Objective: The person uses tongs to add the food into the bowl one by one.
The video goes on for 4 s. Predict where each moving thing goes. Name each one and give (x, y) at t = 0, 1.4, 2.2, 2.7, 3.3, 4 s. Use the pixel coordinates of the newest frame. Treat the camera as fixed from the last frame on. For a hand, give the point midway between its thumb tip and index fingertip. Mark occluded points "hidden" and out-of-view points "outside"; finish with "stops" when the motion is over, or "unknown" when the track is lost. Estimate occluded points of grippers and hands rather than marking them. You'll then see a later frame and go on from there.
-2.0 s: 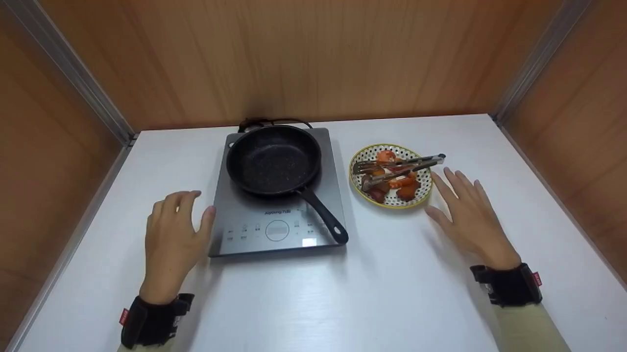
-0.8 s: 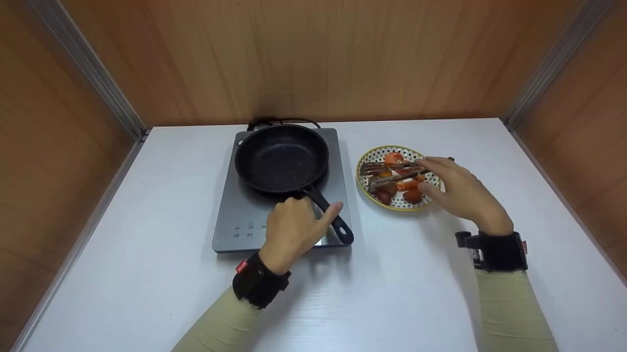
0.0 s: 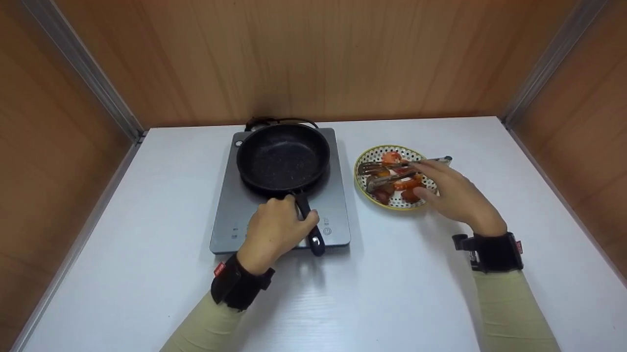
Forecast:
left hand: (301, 217) (235, 208) (231, 201) (231, 202) stops

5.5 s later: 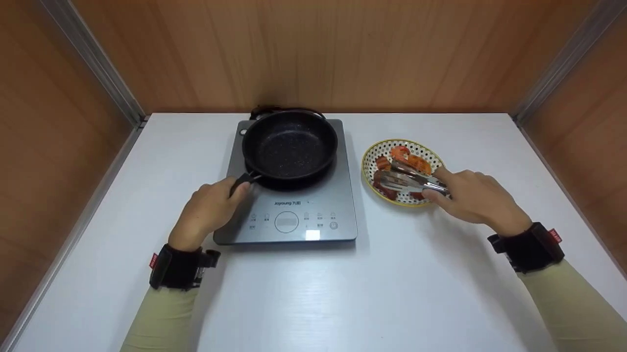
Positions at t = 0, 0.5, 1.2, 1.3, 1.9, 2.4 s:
metal tongs: (419, 181) (414, 189) stops
right hand: (426, 189) (418, 196) (414, 197) (414, 197) (419, 202) (421, 197)

